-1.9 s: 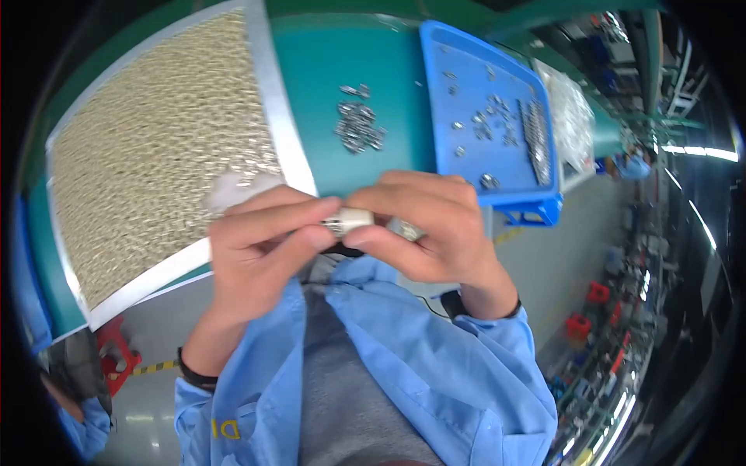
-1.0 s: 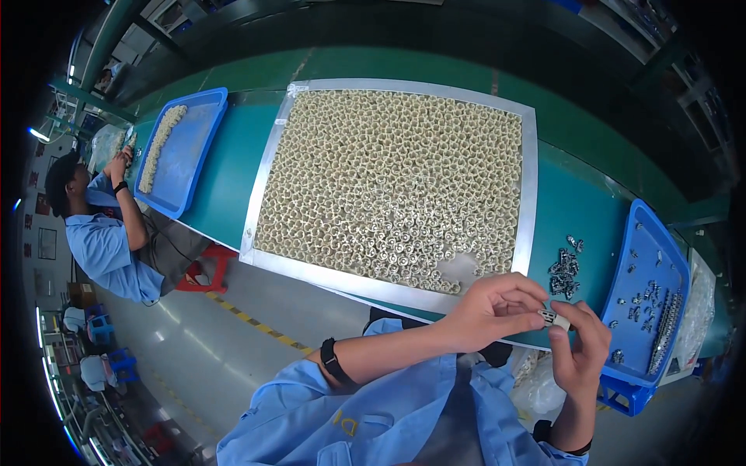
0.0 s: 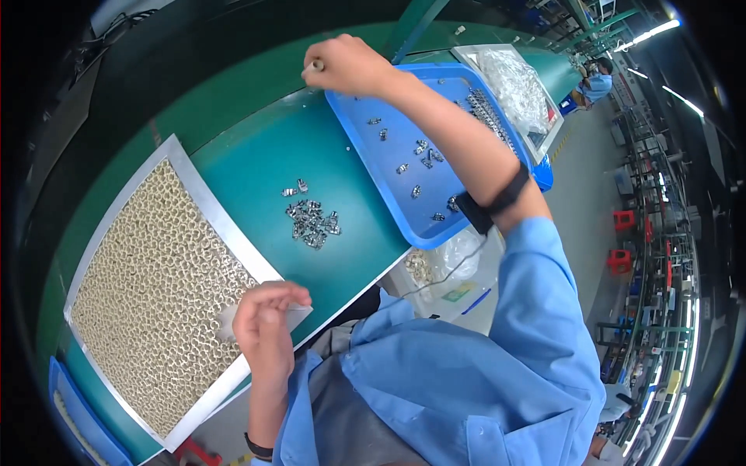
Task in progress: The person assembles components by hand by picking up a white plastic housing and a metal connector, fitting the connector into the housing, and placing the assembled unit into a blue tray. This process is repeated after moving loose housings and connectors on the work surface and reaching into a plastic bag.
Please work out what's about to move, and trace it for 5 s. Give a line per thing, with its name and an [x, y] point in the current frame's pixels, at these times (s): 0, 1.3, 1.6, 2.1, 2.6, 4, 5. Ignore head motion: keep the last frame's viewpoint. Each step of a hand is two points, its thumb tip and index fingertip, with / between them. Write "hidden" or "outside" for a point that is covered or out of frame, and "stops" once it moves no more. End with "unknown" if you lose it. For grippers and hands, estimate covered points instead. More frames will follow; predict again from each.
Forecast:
assembled white plastic socket: [317, 65] [409, 33] stops
white slotted plastic housing: hidden hidden hidden hidden [232, 340] [290, 311] [278, 330]
small metal connector: hidden hidden hidden hidden hidden [294, 285] [295, 325]
left hand: [268, 309]/[284, 290] [252, 332]/[254, 323] [223, 321]/[219, 313] [247, 324]/[238, 313] [240, 342]/[233, 333] [290, 325]/[282, 303] [278, 343]/[264, 315]
right hand: [309, 76]/[313, 70] [531, 117]/[525, 121] [504, 95]/[504, 89] [516, 85]/[513, 78] [347, 218]/[334, 212] [307, 284]/[293, 276] [316, 320]/[296, 308]

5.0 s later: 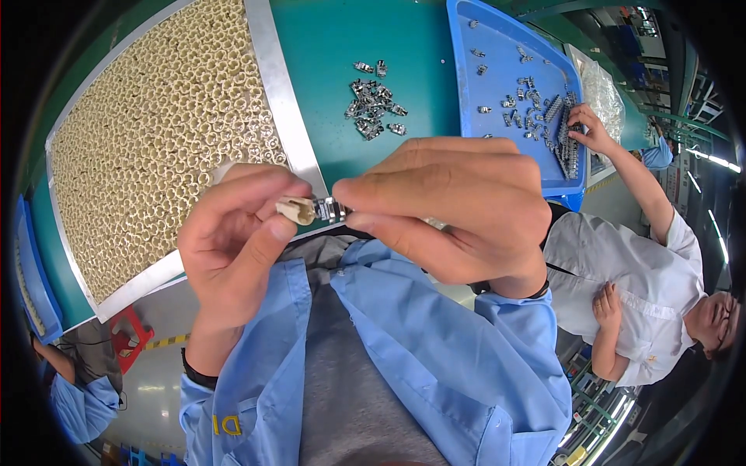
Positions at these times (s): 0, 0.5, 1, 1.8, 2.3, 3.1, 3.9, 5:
white slotted plastic housing: [295, 210] [301, 227] [303, 227] [286, 204] [283, 164] [304, 161] [306, 164] [350, 153]
small metal connector: [330, 210] [323, 231] [323, 231] [312, 208] [284, 166] [305, 162] [307, 166] [351, 154]
left hand: [284, 227]/[286, 180] [294, 239]/[285, 222] [299, 243]/[285, 234] [286, 214]/[289, 178] [274, 161]/[288, 141] [301, 156]/[301, 141] [300, 157]/[300, 142] [349, 147]/[340, 137]
right hand: [358, 214]/[349, 184] [360, 234]/[349, 214] [364, 237]/[357, 229] [346, 219]/[341, 192] [597, 125]/[595, 120] [587, 112]/[587, 102] [601, 117]/[604, 115] [590, 101]/[599, 102]

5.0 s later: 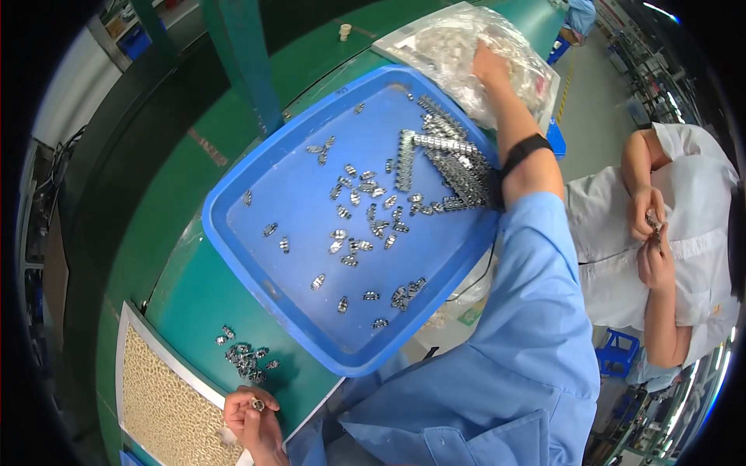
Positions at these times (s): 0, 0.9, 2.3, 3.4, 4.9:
clear plastic bag of caps: [478, 61] [489, 62] [484, 69] [469, 54] [460, 72]
white slotted plastic housing: [258, 404] [255, 409] [250, 426] [246, 411] [232, 441]
small metal connector: [259, 404] [256, 409] [251, 426] [248, 411] [235, 439]
left hand: [249, 410]/[249, 394] [246, 416]/[244, 400] [245, 433]/[243, 414] [238, 416]/[237, 398] [235, 448]/[221, 435]
right hand: [467, 57]/[477, 45] [479, 52]/[483, 49] [298, 186]/[287, 178] [428, 56]/[455, 49] [279, 190]/[278, 177]

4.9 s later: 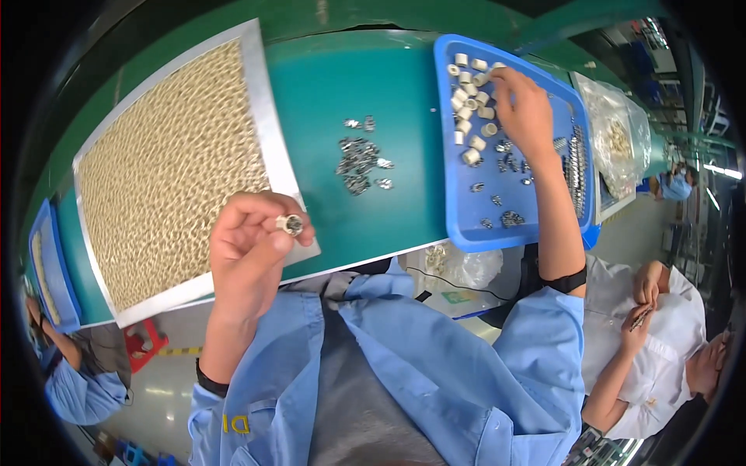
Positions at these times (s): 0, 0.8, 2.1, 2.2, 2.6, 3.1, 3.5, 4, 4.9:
white slotted plastic housing: [288, 225] [242, 265] [286, 226] [290, 210] [338, 122] outside [331, 3] hidden hidden
small metal connector: [295, 225] [256, 264] [293, 224] [297, 209] hidden hidden hidden hidden hidden
white cylindrical plastic cap: [498, 69] [302, 252] [310, 225] [314, 213] [354, 120] outside outside hidden hidden
left hand: [283, 238]/[277, 208] [241, 274]/[238, 243] [286, 231]/[290, 209] [295, 214]/[298, 195] [332, 134]/[332, 113] [333, 5]/[327, 1] [329, 10]/[319, 9] [233, 176]/[235, 166] [246, 240]/[235, 232]
right hand: [494, 84]/[496, 77] [302, 269]/[283, 237] [315, 238]/[298, 215] [323, 224]/[306, 201] [362, 136]/[355, 103] [393, 165]/[397, 156] [400, 162]/[406, 158] [401, 161]/[411, 162] [387, 195]/[380, 186]

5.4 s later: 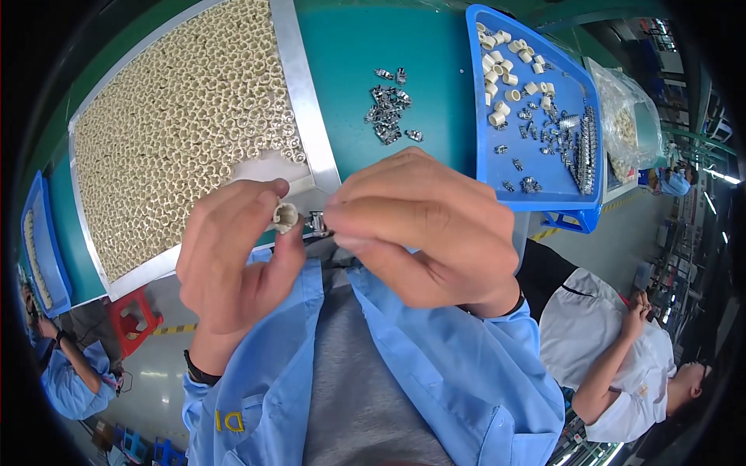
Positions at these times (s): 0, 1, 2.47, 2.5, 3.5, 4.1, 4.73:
white slotted plastic housing: [284, 216] [299, 232] [371, 174] [366, 175] [367, 245] [360, 93] outside
small metal connector: [317, 224] [308, 233] [386, 173] [381, 172] hidden hidden hidden
white cylindrical plastic cap: hidden hidden [415, 180] [408, 181] [382, 240] [382, 93] outside
left hand: [289, 213]/[275, 188] [305, 226]/[297, 202] [366, 180]/[365, 148] [364, 183]/[363, 152] [369, 242]/[365, 211] [364, 107]/[363, 82] outside
right hand: [350, 219]/[341, 207] [329, 230]/[324, 219] [429, 176]/[419, 142] [421, 181]/[414, 146] [398, 252]/[388, 236] [431, 125]/[423, 78] [420, 109]/[416, 101]

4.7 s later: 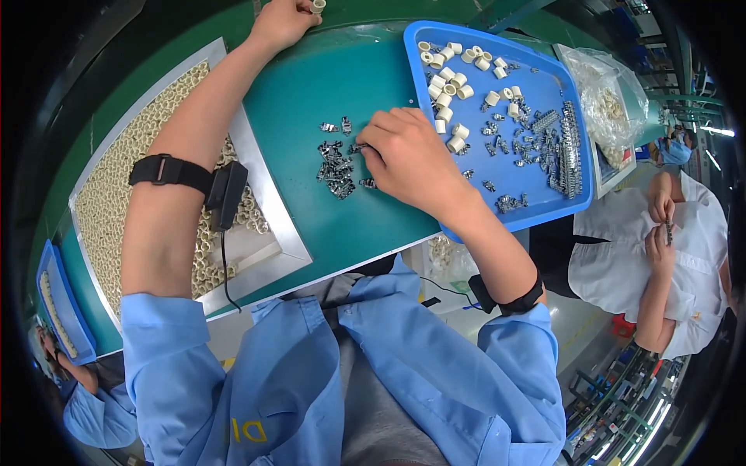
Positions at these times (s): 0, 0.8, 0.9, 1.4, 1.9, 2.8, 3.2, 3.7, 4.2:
white slotted plastic housing: hidden hidden hidden [241, 239] [267, 257] [262, 268] [262, 275] [264, 286] [266, 292]
small metal connector: hidden hidden hidden hidden [365, 145] [318, 213] [292, 235] [260, 290] [269, 293]
left hand: [320, 17]/[315, 16] [242, 241]/[242, 229] [249, 238]/[249, 226] [244, 250]/[239, 239] [264, 265]/[255, 255] [280, 268]/[248, 251] [277, 270]/[245, 262] [272, 280]/[246, 272] [280, 286]/[261, 272]
right hand: [373, 151]/[368, 143] [385, 159]/[381, 155] [387, 162]/[386, 160] [373, 171]/[379, 167] [376, 152]/[374, 144] [322, 216]/[311, 212] [299, 240]/[288, 229] [279, 303]/[264, 289] [285, 296]/[263, 282]

